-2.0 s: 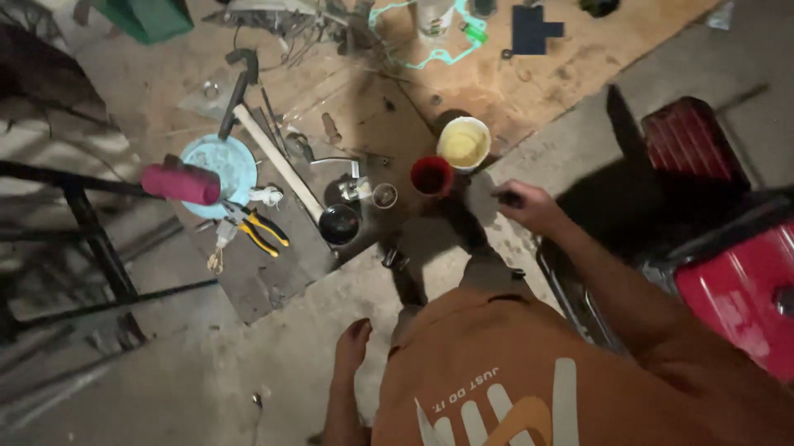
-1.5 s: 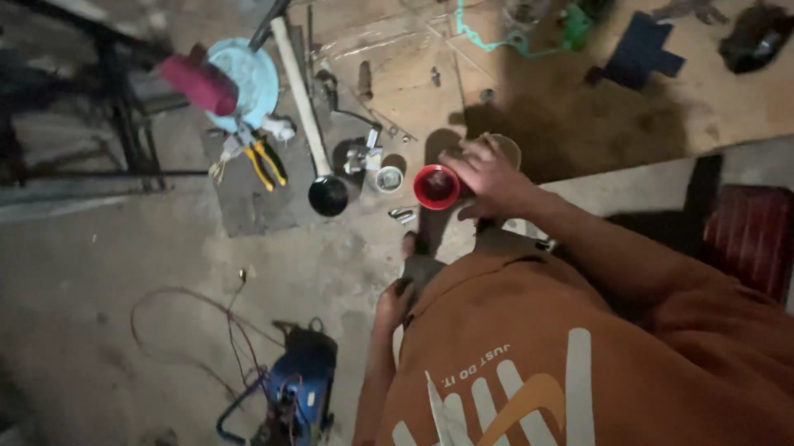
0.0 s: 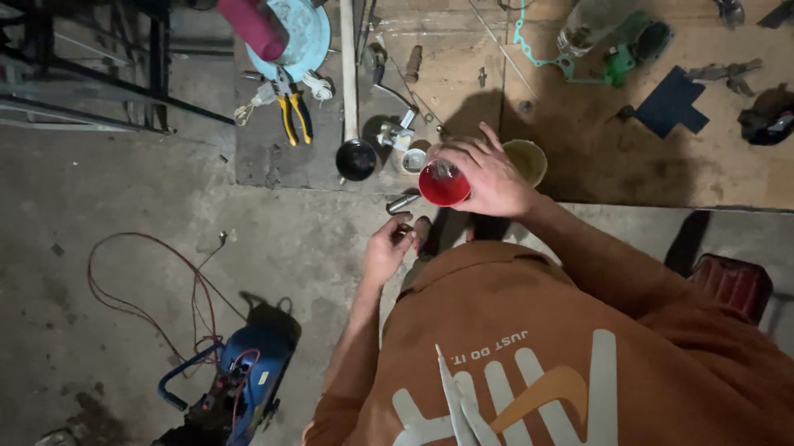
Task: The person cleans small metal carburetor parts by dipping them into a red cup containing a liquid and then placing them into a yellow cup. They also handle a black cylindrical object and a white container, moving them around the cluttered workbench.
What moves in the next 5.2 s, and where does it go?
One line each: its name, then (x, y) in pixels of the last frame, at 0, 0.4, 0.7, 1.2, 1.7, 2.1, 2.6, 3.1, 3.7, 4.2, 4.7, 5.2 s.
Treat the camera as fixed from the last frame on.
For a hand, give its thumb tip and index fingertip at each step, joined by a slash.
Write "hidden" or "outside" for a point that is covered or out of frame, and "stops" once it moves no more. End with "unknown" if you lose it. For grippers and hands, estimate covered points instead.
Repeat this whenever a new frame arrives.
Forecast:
red-lined paper cup: (444, 182) (430, 173) (392, 177) (362, 180) (364, 174) (359, 173) (355, 174) (353, 174) (347, 172) (390, 139) (525, 169) (569, 139)
pink plastic tumbler: (253, 25) (253, 25) (253, 25) (253, 25) (253, 25) (253, 25) (253, 25) (253, 25) (253, 25) (253, 25) (253, 37) (348, 60)
left hand: (413, 234)/(409, 218) (423, 239)/(414, 220) (463, 223)/(418, 177) (427, 164)/(415, 156) (421, 160)/(418, 150) (421, 156)/(421, 151) (416, 157)/(417, 148) (411, 157)/(415, 146) (415, 146)/(426, 147) (376, 126)/(375, 115) (278, 54)/(235, 58) (361, 63)/(322, 20)
right hand: (452, 207)/(439, 152) (437, 202)/(439, 130) (419, 193)/(411, 136) (409, 175)/(375, 143) (406, 167)/(377, 141) (403, 166)/(373, 142) (402, 164)/(369, 142) (400, 160)/(367, 143) (398, 176)/(367, 144) (414, 172)/(414, 103) (517, 210)/(547, 140) (551, 181)/(604, 100)

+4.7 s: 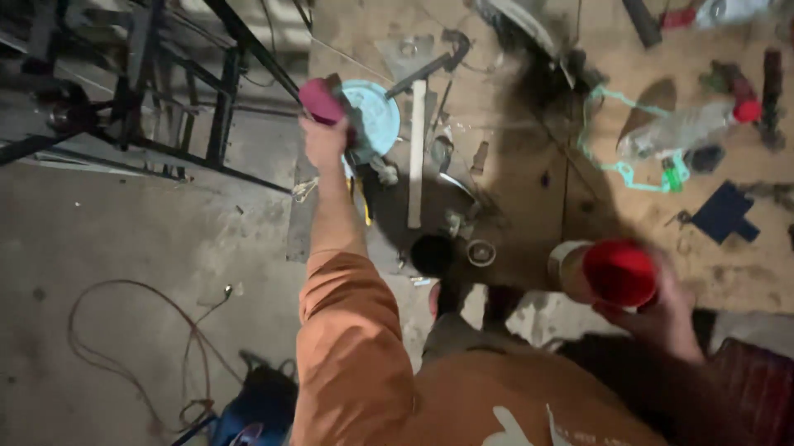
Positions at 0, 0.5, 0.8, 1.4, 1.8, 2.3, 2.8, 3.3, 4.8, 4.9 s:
red-lined paper cup: (617, 274) (655, 251) (668, 259) (653, 242) (666, 228) (735, 256) (640, 261) (630, 268) (595, 261) (599, 256)
pink plastic tumbler: (321, 102) (447, 151) (505, 168) (514, 172) stops
bunch of metal carburetor parts: hidden hidden hidden (719, 229) (740, 230) hidden hidden hidden hidden hidden
left hand: (344, 120)/(300, 119) (458, 155)/(433, 116) (508, 176)/(499, 135) (534, 201)/(516, 162) (564, 219)/(554, 204) (646, 208)/(643, 207) (601, 238)/(596, 244) (627, 254)/(621, 257) (575, 222)/(602, 234) (572, 219)/(595, 233)
right hand: (597, 308)/(635, 247) (635, 285)/(695, 219) (645, 299)/(721, 227) (660, 276)/(732, 216) (674, 273)/(740, 207) (751, 301)/(786, 226) (654, 303)/(655, 233) (642, 302)/(627, 243) (617, 290)/(620, 257) (625, 292)/(624, 256)

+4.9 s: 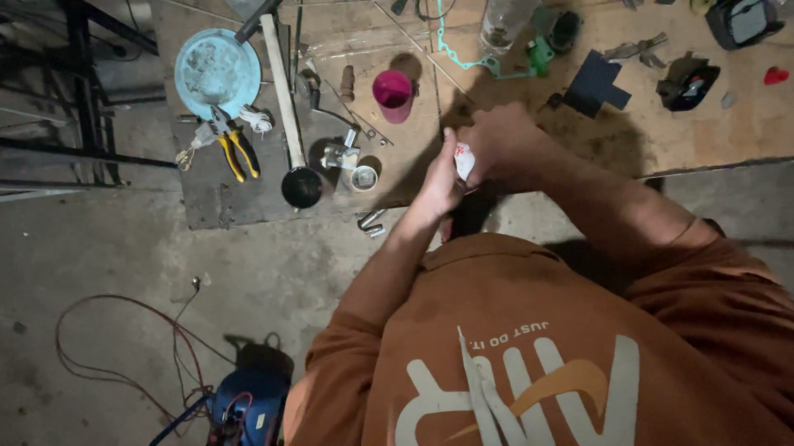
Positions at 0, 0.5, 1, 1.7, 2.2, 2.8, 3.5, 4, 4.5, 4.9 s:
red-lined paper cup: (465, 160) (497, 145) (583, 144) (658, 199) (648, 147) (649, 132) stops
bunch of metal carburetor parts: hidden (461, 154) (476, 127) hidden hidden (522, 130) stops
left hand: (448, 131)/(480, 138) (447, 121)/(475, 129) (479, 108)/(484, 110) (563, 139)/(570, 130) (569, 133)/(572, 113) (521, 122)/(506, 119) (522, 109)/(520, 97) (454, 193)/(443, 168) (413, 257)/(414, 252) (395, 263)/(394, 253)
right hand: (479, 187)/(473, 153) (492, 176)/(484, 122) (566, 183)/(601, 111) (629, 219)/(686, 185) (618, 161)/(673, 132) (648, 208)/(685, 183) (642, 235)/(637, 228) (531, 209)/(541, 181) (503, 167)/(509, 146) (444, 176)/(438, 158)

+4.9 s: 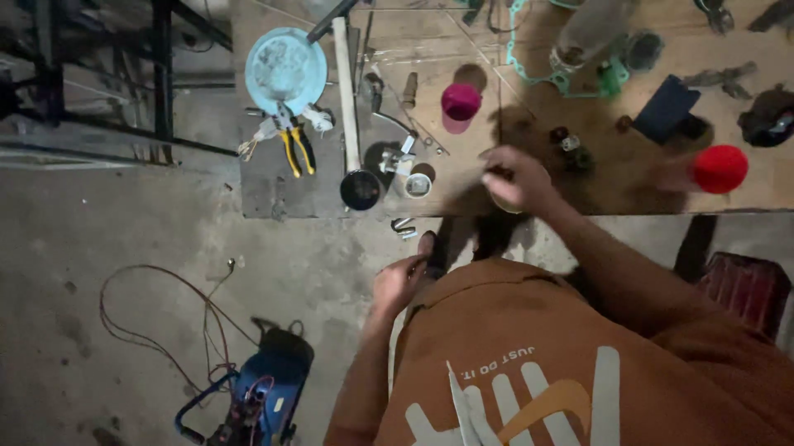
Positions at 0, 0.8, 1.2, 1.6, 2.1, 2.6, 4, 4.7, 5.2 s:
small white cup: (418, 186) (423, 178) (458, 144) (501, 99) (493, 86) (486, 77) (521, 176) (579, 203) (631, 210)
small silver metal part: (418, 186) (421, 178) (458, 144) (502, 99) hidden hidden hidden (559, 196) (597, 155)
left hand: (424, 265)/(423, 255) (404, 267)/(404, 258) (458, 195)/(450, 148) (510, 160)/(492, 106) (508, 141)/(482, 89) (509, 133)/(486, 86) (505, 172)/(512, 164) (550, 200)/(563, 188) (604, 173)/(611, 153)
right hand: (488, 183)/(485, 163) (422, 193)/(424, 162) (453, 159)/(463, 130) (491, 115)/(506, 92) (490, 103)/(498, 64) (494, 78)/(477, 62) (507, 196)/(519, 151) (563, 223)/(581, 184) (618, 227)/(640, 197)

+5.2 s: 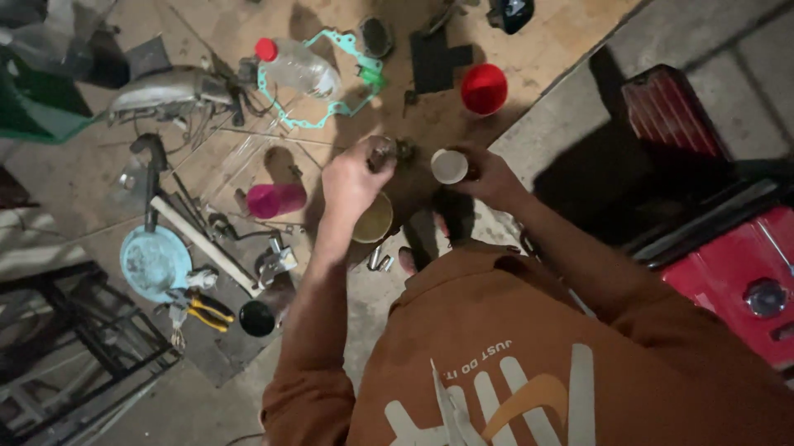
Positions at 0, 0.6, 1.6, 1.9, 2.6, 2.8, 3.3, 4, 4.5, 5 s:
small white cup: (449, 166) (532, 154) (263, 165) (281, 171) (327, 248) (318, 253) hidden hidden (318, 252) (318, 252)
black-lined paper cup: (259, 317) (259, 317) (259, 317) (259, 317) (254, 311) (256, 310) (244, 321) (267, 207) (264, 173) (257, 168)
small silver metal part: (382, 152) hidden hidden hidden (452, 130) stops
left hand: (394, 164)/(386, 147) (481, 132)/(461, 136) (336, 332)/(329, 326) (318, 334)/(311, 328) (287, 297)/(230, 311) (285, 298)/(232, 307) (284, 313)/(214, 315) (303, 240)/(207, 211) (331, 296)/(309, 288) (336, 299)/(319, 292)
right hand: (449, 186)/(449, 150) (528, 172)/(543, 133) (251, 184)/(221, 182) (270, 210)/(249, 183) (323, 276)/(299, 247) (316, 278)/(293, 255) (305, 315)/(261, 274) (309, 226)/(275, 169) (296, 190)/(260, 149) (289, 181)/(246, 140)

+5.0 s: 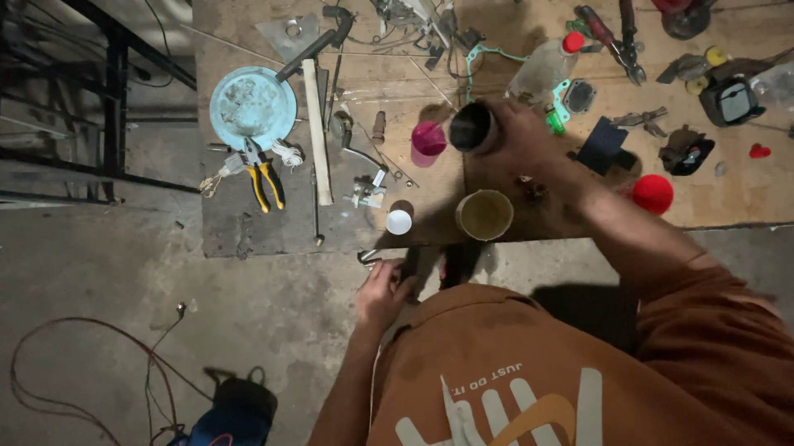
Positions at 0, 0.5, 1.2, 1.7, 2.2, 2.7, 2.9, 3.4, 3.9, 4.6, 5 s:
black-lined paper cup: (475, 129) (486, 119) (474, 116) (599, 179) (750, 246) (737, 239) (740, 237) (731, 234) (733, 231) (726, 229) (721, 226)
left hand: (412, 279)/(401, 263) (411, 280)/(405, 270) (409, 281)/(403, 268) (451, 279)/(448, 266) (523, 305)/(521, 291) (560, 306)/(567, 270) (704, 287)/(706, 225) (733, 266)/(723, 245) (738, 267)/(726, 254) (732, 267)/(720, 257) (721, 264)/(713, 251)
right hand: (477, 158)/(481, 100) (491, 160)/(487, 90) (474, 148)/(478, 89) (567, 204)/(614, 158) (710, 266)/(785, 229) (708, 265)/(759, 215) (712, 265)/(761, 213) (721, 259)/(748, 209) (722, 261)/(746, 205) (710, 275)/(734, 204) (716, 256)/(738, 199)

